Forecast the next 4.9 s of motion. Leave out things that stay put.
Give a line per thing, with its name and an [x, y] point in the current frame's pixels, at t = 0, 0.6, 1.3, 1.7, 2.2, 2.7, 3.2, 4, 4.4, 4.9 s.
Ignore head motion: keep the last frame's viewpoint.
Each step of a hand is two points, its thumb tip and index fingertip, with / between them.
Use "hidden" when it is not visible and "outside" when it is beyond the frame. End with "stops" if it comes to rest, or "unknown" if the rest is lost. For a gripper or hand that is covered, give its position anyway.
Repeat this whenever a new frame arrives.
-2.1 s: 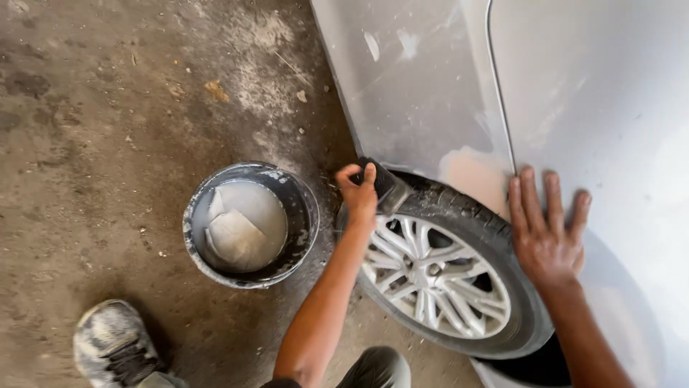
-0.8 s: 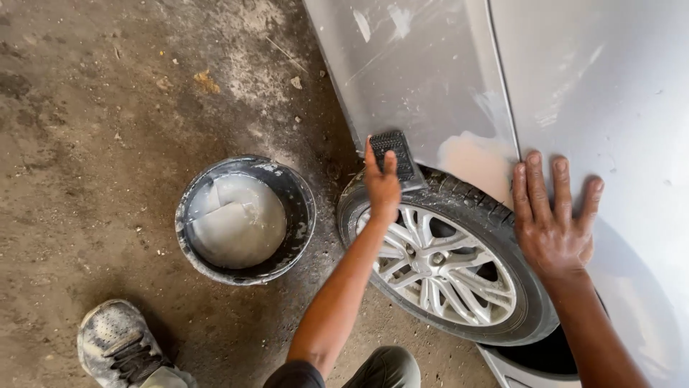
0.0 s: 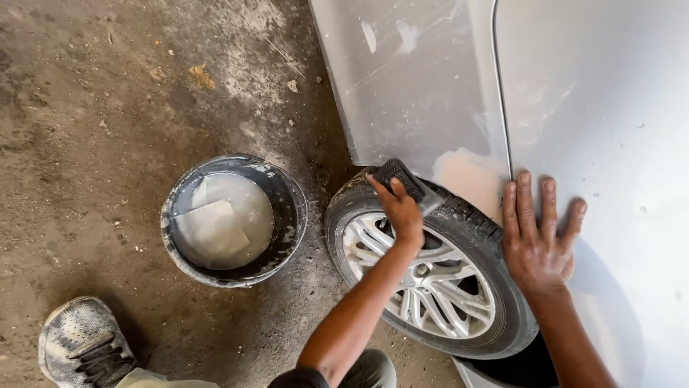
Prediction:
black sanding block: [398, 180] [395, 181] [404, 179] [398, 172] [398, 175] [208, 219] [270, 197] [472, 129] [457, 118] [464, 129]
left hand: [396, 179]/[370, 177] [398, 182]/[377, 181] [405, 179]/[383, 168] [390, 172]/[362, 167] [393, 174]/[372, 165] [226, 214]/[180, 220] [272, 183]/[232, 175] [489, 147]/[475, 110] [475, 131]/[459, 95] [476, 151]/[474, 113]
right hand: [516, 216]/[513, 185] [517, 215]/[512, 183] [516, 214]/[512, 182] [515, 214]/[513, 184] [517, 214]/[511, 182] [525, 218]/[520, 184] [529, 213]/[524, 179] [536, 213]/[533, 183] stops

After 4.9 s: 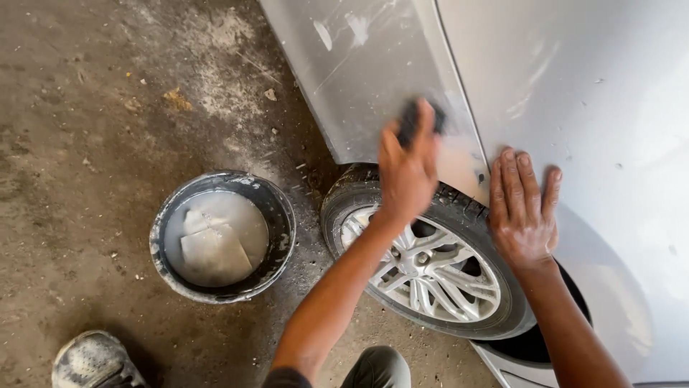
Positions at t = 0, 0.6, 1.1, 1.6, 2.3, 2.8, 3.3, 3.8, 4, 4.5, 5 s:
black sanding block: [420, 123] [427, 143] [424, 152] [435, 159] [421, 155] [399, 138] [371, 218] [375, 176] [338, 152] [343, 191] [323, 216]
gray sandpaper piece: hidden hidden hidden hidden [434, 178] [401, 194] [364, 211] [321, 147] [330, 121] [349, 172] [340, 197]
left hand: [435, 142]/[426, 106] [439, 160]/[429, 125] [435, 152]/[409, 124] [447, 154]/[423, 126] [440, 144]/[406, 126] [415, 136]/[383, 113] [380, 218]/[358, 186] [315, 142]/[314, 121] [327, 136]/[329, 122] [346, 160]/[348, 141] [345, 202]/[348, 187]
right hand: [504, 190]/[499, 163] [498, 195]/[499, 161] [505, 201]/[518, 160] [508, 202]/[527, 163] [498, 203]/[510, 166] [501, 204]/[513, 165] [363, 261]/[385, 208] [373, 187]/[376, 161] [345, 159]/[346, 140] [377, 194]/[358, 171] [345, 219]/[335, 208]

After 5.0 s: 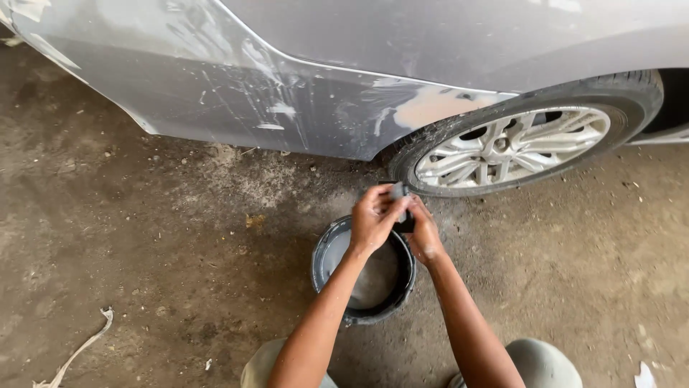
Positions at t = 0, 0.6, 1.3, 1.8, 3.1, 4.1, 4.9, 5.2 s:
black sanding block: [402, 213] [476, 209] [477, 211] [470, 208] [468, 244] [465, 108] [471, 106] [449, 115]
gray sandpaper piece: [398, 195] [473, 188] [461, 187] [465, 188] [464, 227] [473, 98] hidden hidden
left hand: [404, 203]/[396, 188] [450, 192]/[440, 169] [431, 202]/[440, 188] [476, 194]/[466, 186] [448, 219]/[444, 215] [366, 167]/[316, 121] stops
right hand: [417, 202]/[404, 198] [530, 182]/[468, 175] [505, 187]/[464, 196] [477, 205]/[469, 189] [480, 225]/[461, 211] [441, 107]/[452, 100] [447, 104]/[460, 95] [428, 111]/[434, 104]

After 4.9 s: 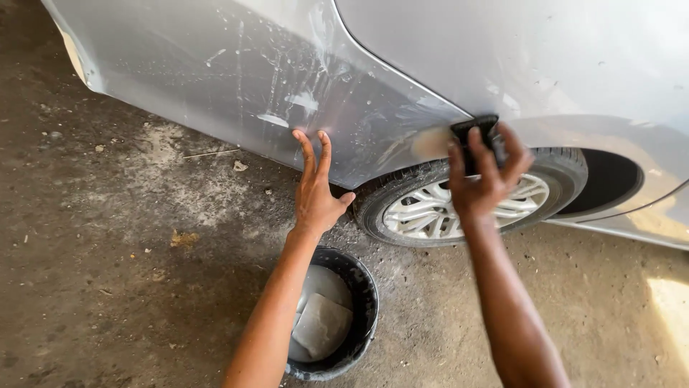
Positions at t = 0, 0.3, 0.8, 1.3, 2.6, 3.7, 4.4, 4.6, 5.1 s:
black sanding block: [477, 144] [461, 147] [319, 323] [408, 160] [437, 149] [396, 197] [453, 151] [426, 148] [431, 153]
gray sandpaper piece: hidden hidden hidden [419, 154] [450, 151] hidden hidden hidden hidden
left hand: [353, 194]/[318, 126] [351, 193]/[318, 128] [345, 193]/[318, 128] [344, 192]/[321, 129] [344, 193]/[321, 129] [343, 189]/[320, 127] stops
right hand: [453, 140]/[471, 132] [437, 142]/[452, 133] [317, 334]/[314, 322] [400, 160]/[407, 148] [420, 160]/[427, 141] [387, 195]/[389, 184] [433, 148]/[459, 132] [412, 151]/[416, 139] [410, 158]/[416, 144]

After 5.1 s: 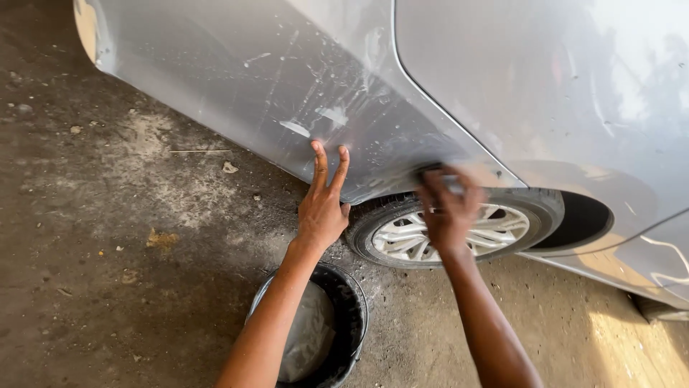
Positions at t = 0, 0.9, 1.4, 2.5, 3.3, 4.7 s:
black sanding block: [439, 184] [460, 183] [471, 185] [460, 176] [459, 185] [433, 195]
left hand: [343, 203]/[342, 144] [343, 207]/[340, 147] [336, 203]/[342, 145] [337, 204]/[338, 146] [337, 203]/[342, 146] [331, 197]/[341, 144]
right hand: [417, 186]/[427, 174] [440, 180]/[459, 172] [456, 178]/[476, 174] [443, 173]/[463, 165] [437, 183]/[456, 171] [417, 196]/[427, 185]

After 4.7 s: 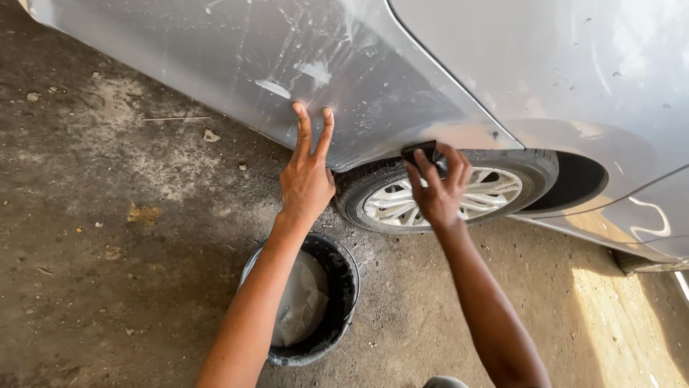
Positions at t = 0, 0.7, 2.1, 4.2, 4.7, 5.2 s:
black sanding block: [424, 161] [487, 145] [401, 268] [535, 217] [444, 160] [449, 151]
gray sandpaper piece: [436, 162] hidden hidden [526, 210] [440, 156] [445, 148]
left hand: [317, 165]/[325, 107] [314, 166]/[327, 107] [432, 142]/[379, 100] [505, 220]/[498, 222] [460, 143]/[431, 158] [455, 139]/[424, 153]
right hand: [408, 161]/[419, 149] [467, 139]/[493, 130] [391, 278]/[397, 259] unknown

